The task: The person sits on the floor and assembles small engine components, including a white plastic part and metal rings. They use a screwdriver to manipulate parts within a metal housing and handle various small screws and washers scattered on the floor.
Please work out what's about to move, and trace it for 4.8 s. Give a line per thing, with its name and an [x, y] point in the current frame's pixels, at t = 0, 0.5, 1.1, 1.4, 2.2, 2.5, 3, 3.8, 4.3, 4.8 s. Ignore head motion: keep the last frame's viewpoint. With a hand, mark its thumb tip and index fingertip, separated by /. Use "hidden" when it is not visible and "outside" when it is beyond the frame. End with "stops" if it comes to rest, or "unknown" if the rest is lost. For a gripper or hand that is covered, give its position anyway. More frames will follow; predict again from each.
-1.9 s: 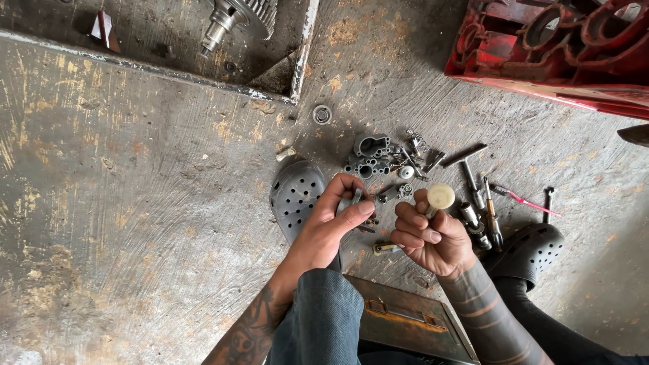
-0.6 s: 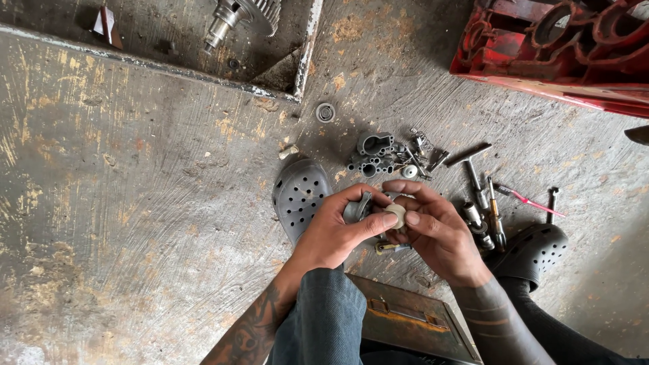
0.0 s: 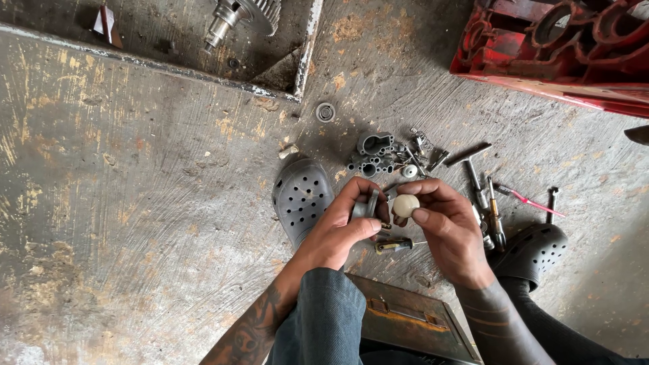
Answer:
white plastic float: [406, 206] [400, 208] [392, 209] [390, 211] [388, 212] [389, 213] [349, 186] [341, 184] [346, 186] [347, 188]
gray metal float chamber cover: [366, 207] [368, 206] [368, 206] [366, 205] [363, 206] [366, 207] [332, 186] [329, 184] [333, 186] [334, 186]
left hand: [378, 226]/[383, 198] [379, 225]/[384, 196] [380, 224]/[382, 196] [377, 220]/[379, 194] [388, 226]/[387, 195] [386, 228]/[389, 199] [339, 198]/[344, 170] [328, 198]/[341, 167] [332, 201]/[344, 168] [334, 200]/[345, 169]
right hand: [419, 216]/[406, 189] [408, 221]/[403, 196] [389, 226]/[393, 197] [387, 226]/[391, 198] [388, 219]/[386, 197] [420, 205]/[400, 192] [457, 174]/[457, 169] [409, 167]/[409, 160] [417, 158]/[415, 145] [424, 166]/[425, 156]

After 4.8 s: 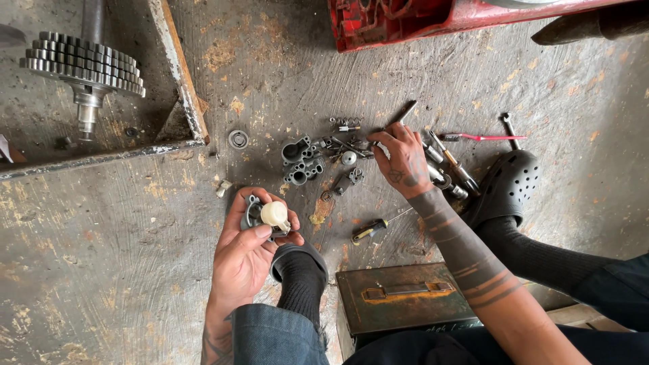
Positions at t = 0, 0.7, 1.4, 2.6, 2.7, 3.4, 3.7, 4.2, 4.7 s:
right hand: [374, 148]/[371, 139] [360, 171]/[357, 159] [378, 160]/[377, 149] [353, 165]/[344, 146] [351, 166]/[341, 148] [360, 146]/[355, 122] [360, 142]/[355, 120] [358, 133]/[359, 127] [353, 168]/[350, 154]

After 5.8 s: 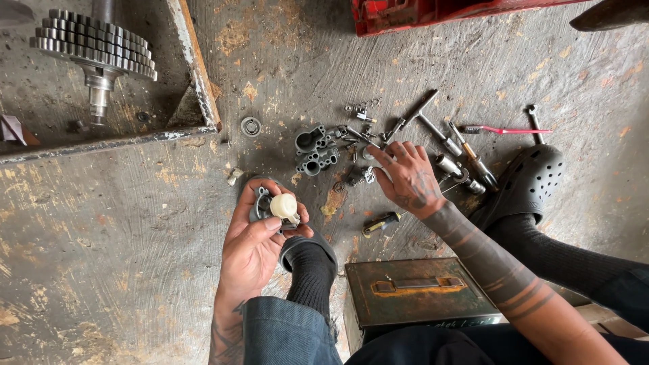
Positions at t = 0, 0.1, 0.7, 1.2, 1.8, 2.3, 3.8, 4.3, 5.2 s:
small metal valve fitting: [361, 175] [361, 175] [361, 175] [361, 175] [361, 175] [361, 175] [373, 184] [380, 185] [380, 185]
right hand: [377, 168]/[369, 147] [377, 167]/[372, 139] [368, 173]/[359, 151] [330, 198]/[325, 166] [324, 205]/[313, 174] [375, 189]/[368, 173] [370, 193]/[371, 187] [335, 216]/[321, 204] [353, 248]/[361, 257]

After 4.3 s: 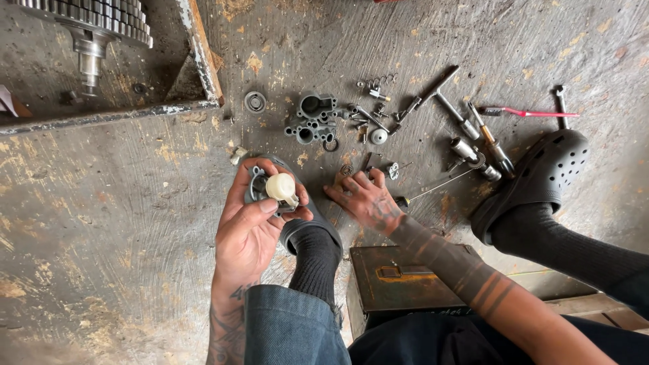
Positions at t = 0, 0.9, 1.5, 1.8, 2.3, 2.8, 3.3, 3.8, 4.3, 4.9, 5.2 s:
white plastic float: [281, 187] [282, 188] [279, 189] [281, 191] [274, 192] [233, 196] [244, 186] [253, 186] [254, 186] [247, 188] [246, 189]
gray metal float chamber cover: [266, 191] [268, 192] [266, 194] [267, 194] [261, 196] [224, 204] [234, 193] [243, 193] [244, 194] [238, 196] [237, 197]
gray carburetor body: [314, 119] [314, 119] [314, 119] [314, 119] [314, 119] [314, 119] [313, 115] [316, 118] [310, 164] [320, 128] [319, 127]
left hand: [271, 206]/[273, 168] [273, 207]/[273, 171] [269, 210]/[273, 171] [270, 212]/[274, 174] [264, 210]/[267, 176] [225, 214]/[227, 183] [235, 205]/[239, 169] [244, 205]/[250, 168] [246, 207]/[249, 170] [239, 208]/[244, 173] [238, 208]/[242, 172]
right hand: [341, 201]/[327, 188] [358, 234]/[366, 243] [348, 275]/[344, 265] [348, 252]/[347, 250] [392, 133]/[390, 124] [342, 146]/[345, 100] [319, 143]/[311, 86] [308, 135]/[331, 91] [316, 192]/[325, 136] [317, 159]/[342, 106] [353, 193]/[363, 157]

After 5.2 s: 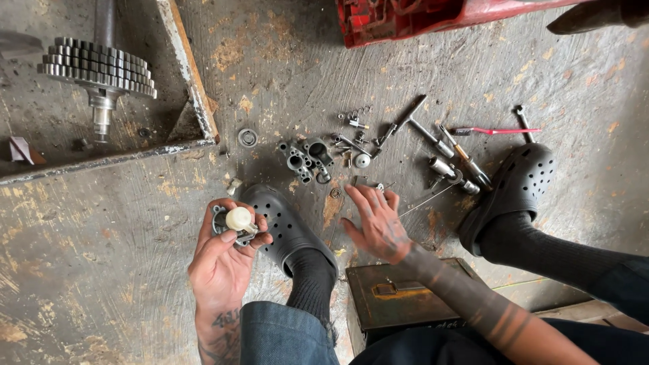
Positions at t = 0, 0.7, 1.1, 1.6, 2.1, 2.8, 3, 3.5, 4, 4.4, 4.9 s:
white plastic float: [238, 219] [242, 220] [238, 218] [233, 222] [226, 223] [235, 329] outside hidden outside outside outside
gray metal float chamber cover: [230, 226] [233, 226] [229, 224] [226, 229] [218, 231] [232, 345] outside hidden outside outside outside
gray carburetor body: [306, 159] [300, 161] [351, 209] [303, 169] [296, 144] stops
black and yellow screwdriver: [382, 228] [382, 228] [382, 228] [382, 228] [382, 228] [382, 228] [382, 228] [382, 228] [371, 225] [364, 217] [364, 217]
left hand: [231, 236]/[234, 204] [234, 238]/[237, 205] [230, 235]/[234, 203] [226, 238]/[230, 206] [217, 242]/[222, 207] unknown
right hand: [342, 218]/[347, 184] [299, 180]/[308, 137] [364, 193]/[324, 201] [288, 186]/[314, 151] [325, 231]/[333, 180] [390, 269]/[382, 243] [390, 252]/[382, 227] [412, 221]/[414, 209] [402, 212]/[401, 193] [415, 171]/[416, 157] [418, 152]/[427, 142]

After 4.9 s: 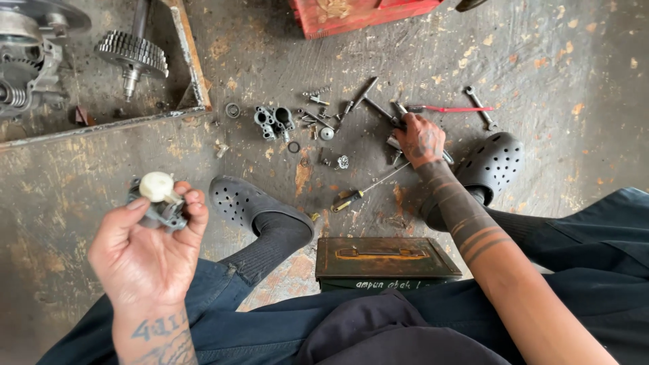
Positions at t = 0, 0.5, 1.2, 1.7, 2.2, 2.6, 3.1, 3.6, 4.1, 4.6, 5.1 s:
white plastic float: [156, 187] [166, 184] [173, 188] [170, 192] [173, 196] [176, 194] [177, 193] [182, 197] [206, 199] [229, 207] [233, 243]
gray metal float chamber cover: [159, 207] [166, 204] [168, 202] [161, 203] [165, 206] [166, 204] [170, 203] [173, 207] [201, 212] [221, 224] [230, 256]
T-handle socket wrench: [379, 108] [422, 75] [430, 77] stops
round metal cap: [327, 133] [327, 133] [327, 133] [327, 133] [327, 133] [327, 124] [338, 126] hidden hidden hidden hidden
left hand: [139, 205]/[164, 178] [147, 203]/[176, 180] [156, 208]/[177, 177] [153, 210]/[172, 173] [157, 214]/[175, 176] [159, 211]/[178, 176] [162, 211]/[178, 176] [166, 216]/[181, 178] [195, 219]/[202, 187] [224, 220]/[221, 201] [214, 261]/[233, 220]
right hand: [399, 133]/[406, 123] [438, 96]/[450, 96] [371, 115]/[365, 99] [358, 134]/[347, 114] [339, 137]/[330, 119] [335, 130]/[336, 122] [346, 134]/[344, 129] [340, 124]/[333, 122] [336, 129]/[342, 130] [335, 146]/[338, 140] [307, 239]/[295, 230]

